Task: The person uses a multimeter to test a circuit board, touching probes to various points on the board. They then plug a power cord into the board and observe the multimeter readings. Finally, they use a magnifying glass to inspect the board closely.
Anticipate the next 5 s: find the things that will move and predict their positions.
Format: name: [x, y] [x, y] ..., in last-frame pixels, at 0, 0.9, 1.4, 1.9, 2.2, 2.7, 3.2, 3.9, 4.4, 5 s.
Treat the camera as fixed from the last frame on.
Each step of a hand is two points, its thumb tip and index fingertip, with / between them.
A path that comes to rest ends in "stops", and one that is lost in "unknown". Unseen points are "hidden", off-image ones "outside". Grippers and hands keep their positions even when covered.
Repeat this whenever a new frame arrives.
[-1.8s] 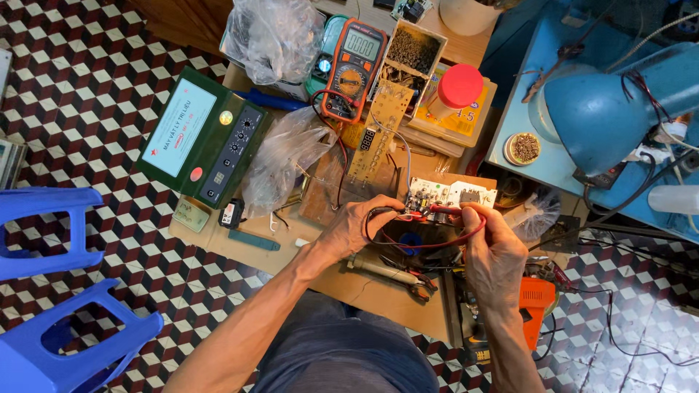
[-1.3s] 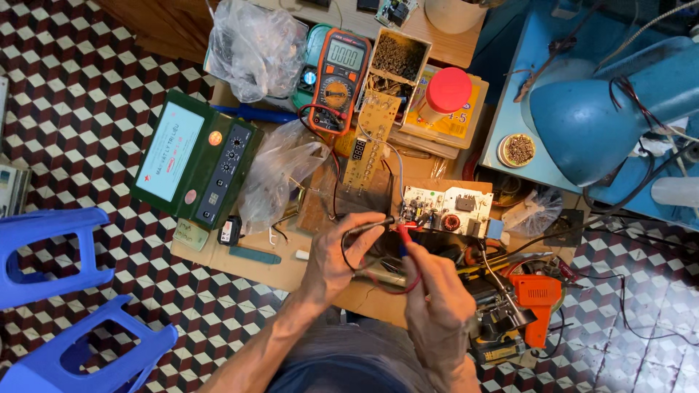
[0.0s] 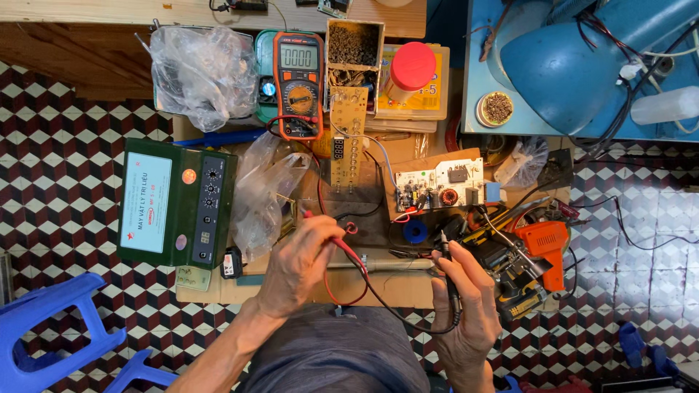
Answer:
red multimeter probe: [331, 236] [379, 192] [383, 188] stops
black multimeter probe: [447, 257] [436, 219] [425, 212] [420, 207] [419, 206] [418, 206] stops
left hand: [332, 244]/[337, 231] [383, 200]/[381, 187] [391, 192]/[389, 183] [392, 192]/[388, 180] [389, 189]/[387, 180] [391, 188]/[389, 178] stops
right hand: [432, 277]/[443, 259] [437, 238]/[442, 225] [427, 228]/[434, 217] [425, 218]/[433, 210] [425, 217]/[432, 209] [425, 218]/[430, 208] [423, 218]/[431, 209] [422, 219]/[429, 211] [420, 219]/[426, 210] [420, 213]/[424, 205]

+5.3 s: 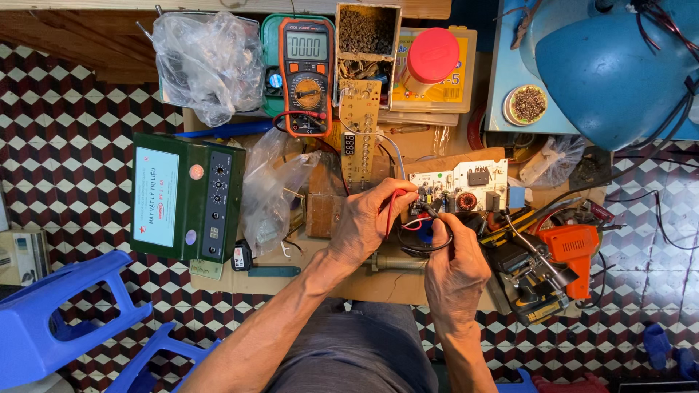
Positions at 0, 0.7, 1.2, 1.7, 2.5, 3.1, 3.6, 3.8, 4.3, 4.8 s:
red multimeter probe: [404, 192] [403, 195] [401, 195] [397, 195] [398, 206] [399, 204] [398, 206] [399, 208] [399, 209] [398, 214]
left hand: [413, 198]/[412, 185] [412, 201]/[409, 192] [411, 201]/[408, 191] [403, 200]/[401, 188] [405, 212]/[403, 200] [406, 211]/[406, 199] [404, 210]/[404, 198] [404, 215]/[404, 201] [404, 216]/[405, 202] [404, 222]/[406, 206]
right hand: [437, 223]/[443, 214] [440, 223]/[446, 214] [439, 224]/[446, 213] [450, 225]/[456, 216] [452, 216]/[457, 209] stops

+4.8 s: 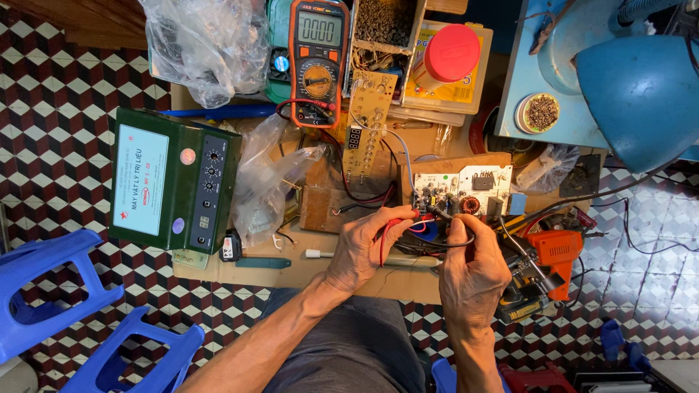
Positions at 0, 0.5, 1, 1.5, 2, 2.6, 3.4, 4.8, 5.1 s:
red multimeter probe: [403, 218] [402, 218] [403, 219] [402, 219] [403, 218] [405, 224] [402, 221] [343, 233] [323, 198]
black multimeter probe: [446, 216] [446, 217] [451, 212] [450, 208] [450, 208] [455, 209] [455, 209] [344, 224] [337, 180]
left hand: [409, 226]/[412, 210] [408, 227]/[411, 209] [409, 230]/[413, 211] [406, 230]/[411, 209] [406, 231]/[411, 208] [407, 236]/[411, 213] [405, 233]/[408, 212] [327, 233]/[345, 223] [329, 197]/[331, 183]
right hand: [457, 223]/[460, 217] [457, 224]/[461, 217] [455, 221]/[458, 215] [453, 218]/[457, 212] [452, 218]/[454, 212] [457, 219]/[463, 215] [457, 219]/[462, 215] [336, 283]/[333, 256] [353, 298]/[362, 273]

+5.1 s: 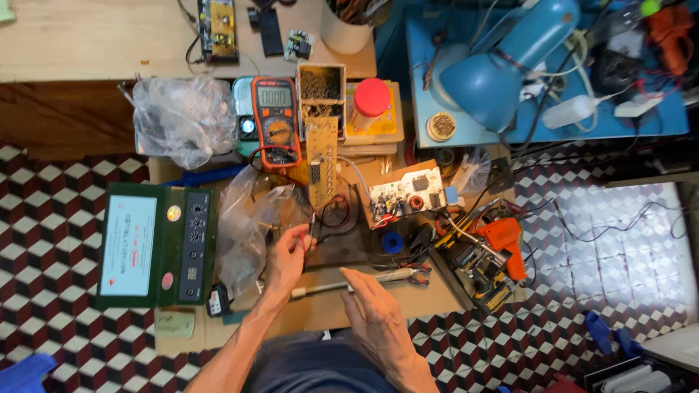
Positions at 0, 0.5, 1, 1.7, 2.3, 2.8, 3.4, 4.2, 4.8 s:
red multimeter probe: [303, 243] [326, 255] stops
white plug with black cord: hidden [511, 107] [511, 107] [511, 107] [522, 100] [517, 99] [530, 91] [624, 192] [454, 253]
looped white cable: [579, 60] [579, 60] [619, 43] [574, 33] [565, 54] stops
left hand: [307, 237]/[307, 226] [354, 176]/[353, 173] [430, 114]/[432, 95] [431, 163]/[440, 141] [511, 160]/[519, 140] [506, 154]/[511, 125] [500, 155]/[507, 123] [379, 197]/[377, 176] [366, 257]/[365, 244]
right hand: [345, 296]/[347, 269] [597, 175]/[570, 180] [588, 51]/[576, 52] [630, 24]/[609, 28] [548, 104]/[544, 84] [532, 102]/[533, 94] [537, 94]/[544, 87] [619, 211]/[630, 198] [455, 262]/[453, 242]

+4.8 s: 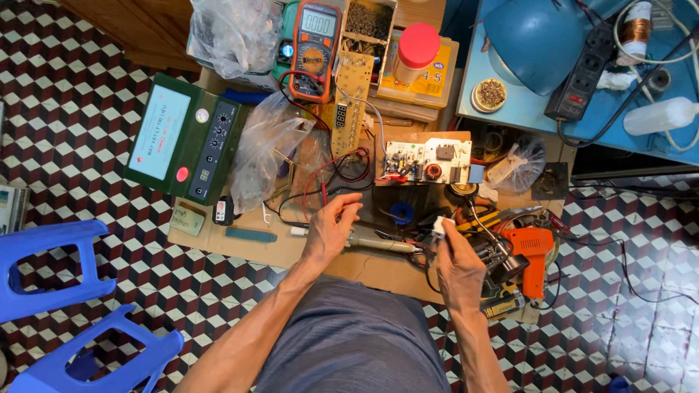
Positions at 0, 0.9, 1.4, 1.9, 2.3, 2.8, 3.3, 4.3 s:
white plug with black cord: [441, 227] [426, 230] [405, 238] [400, 233] stops
left hand: [354, 205]/[358, 194] [360, 215]/[365, 205] [383, 193]/[374, 150] [390, 187]/[385, 168] [389, 176]/[385, 171] [394, 175]/[382, 163] [381, 178]/[379, 173] [378, 184]/[377, 170]
right hand: [441, 239]/[446, 219] [427, 240]/[433, 239] [423, 248]/[428, 243] [444, 230]/[447, 228] [443, 228]/[444, 224] [474, 205]/[471, 204] [475, 172]/[477, 165] [484, 192]/[492, 175]

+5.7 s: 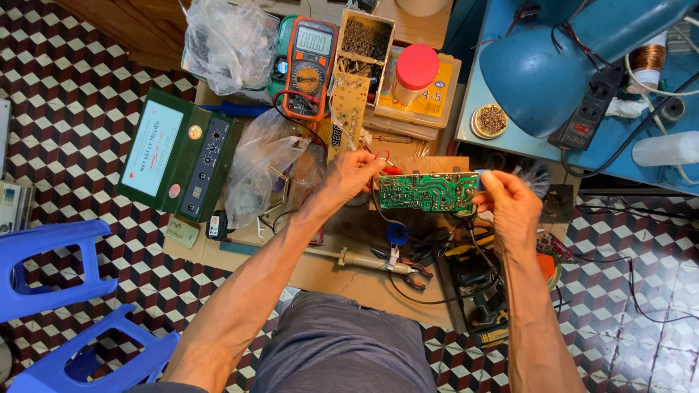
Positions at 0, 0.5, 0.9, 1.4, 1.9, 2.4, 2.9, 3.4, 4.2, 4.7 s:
left hand: [384, 161]/[381, 169] [375, 165]/[372, 160] [378, 184]/[375, 180] [380, 185]/[383, 188] [377, 186]/[382, 194] stops
right hand: [487, 177]/[485, 174] [483, 165]/[478, 168] [483, 163]/[477, 169] [482, 162]/[478, 169] [481, 163]/[476, 171] [482, 165]/[477, 172] [482, 164]/[477, 172] [483, 168]/[476, 173] [522, 319]/[508, 308] [525, 349]/[514, 340]

